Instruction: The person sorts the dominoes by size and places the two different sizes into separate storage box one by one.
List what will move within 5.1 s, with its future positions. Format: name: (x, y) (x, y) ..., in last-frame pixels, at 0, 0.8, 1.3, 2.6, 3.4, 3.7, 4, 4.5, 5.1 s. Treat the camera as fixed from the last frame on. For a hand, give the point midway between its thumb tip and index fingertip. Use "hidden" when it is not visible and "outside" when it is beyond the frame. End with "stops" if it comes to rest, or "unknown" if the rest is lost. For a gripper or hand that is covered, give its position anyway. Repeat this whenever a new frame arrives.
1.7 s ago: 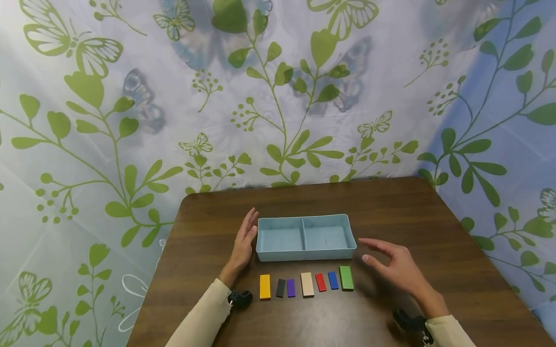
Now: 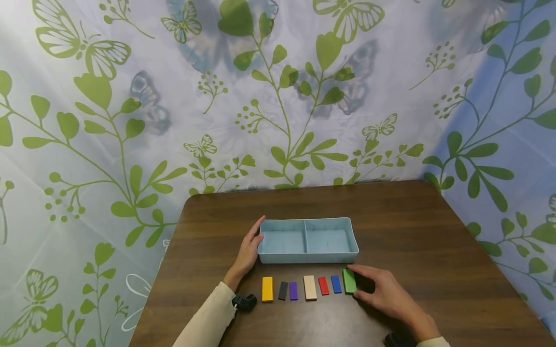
large green domino: (349, 281) (353, 272) (354, 254) (326, 235) (317, 238) (314, 238) (312, 239) stops
right hand: (355, 282) (360, 274) (360, 255) (332, 237) (322, 238) (319, 238) (316, 238) stops

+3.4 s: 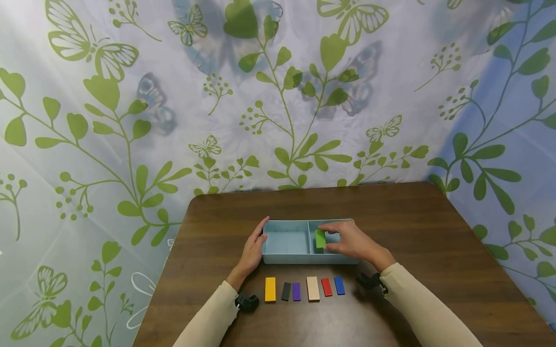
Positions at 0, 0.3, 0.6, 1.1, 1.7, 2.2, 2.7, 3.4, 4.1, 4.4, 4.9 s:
right hand: (325, 239) (322, 239) (320, 239) (318, 241) (318, 243) (318, 241) (320, 237) (325, 240) (332, 254) (330, 267) (324, 280)

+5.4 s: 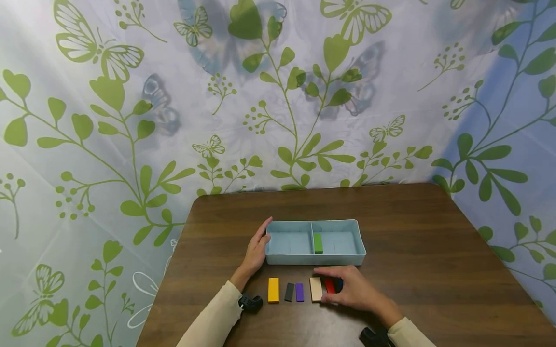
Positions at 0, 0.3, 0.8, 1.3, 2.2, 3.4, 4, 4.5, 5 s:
large natural wood domino: (316, 289) (316, 289) (317, 290) (316, 286) (322, 275) (336, 250) (332, 239) (328, 237) (327, 239)
right hand: (322, 286) (321, 289) (322, 290) (322, 286) (328, 276) (344, 253) (339, 241) (333, 237) (329, 239)

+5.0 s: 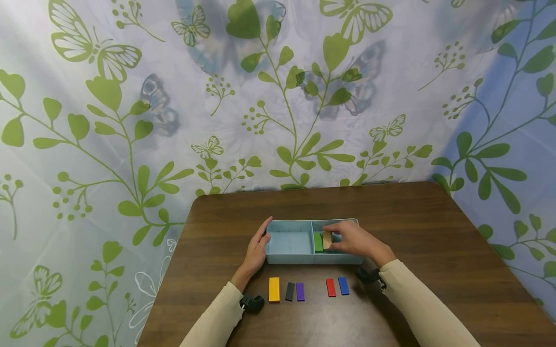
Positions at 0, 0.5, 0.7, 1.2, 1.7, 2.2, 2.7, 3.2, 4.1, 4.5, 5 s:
right hand: (329, 240) (328, 241) (328, 242) (328, 242) (327, 240) (326, 240) (323, 246) (315, 254) (296, 277) (290, 285) (284, 290)

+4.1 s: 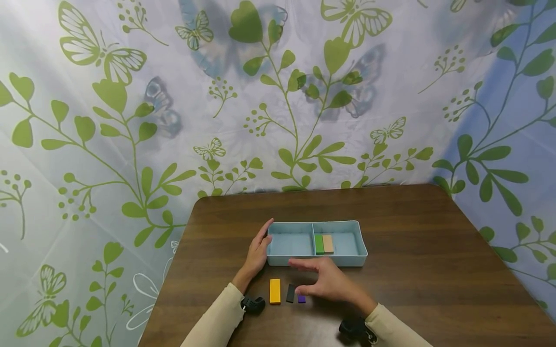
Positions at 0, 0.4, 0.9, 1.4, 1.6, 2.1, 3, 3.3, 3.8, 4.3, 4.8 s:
large yellow domino: (275, 291) (275, 291) (275, 291) (275, 291) (275, 291) (277, 290) (285, 280) (287, 278) (298, 266) (312, 255) (330, 243)
right hand: (297, 278) (291, 285) (285, 290) (282, 291) (280, 292) (280, 289) (289, 280) (292, 278) (303, 266) (318, 255) (336, 243)

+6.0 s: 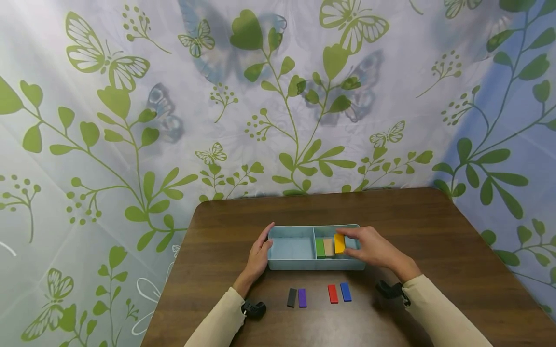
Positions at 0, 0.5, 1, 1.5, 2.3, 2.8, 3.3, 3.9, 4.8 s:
left hand: (275, 233) (276, 233) (275, 233) (276, 233) (276, 233) (274, 231) (270, 245) (293, 282) (297, 295)
right hand: (344, 242) (342, 244) (340, 245) (340, 246) (339, 245) (353, 227) (370, 223) (364, 225) (363, 226)

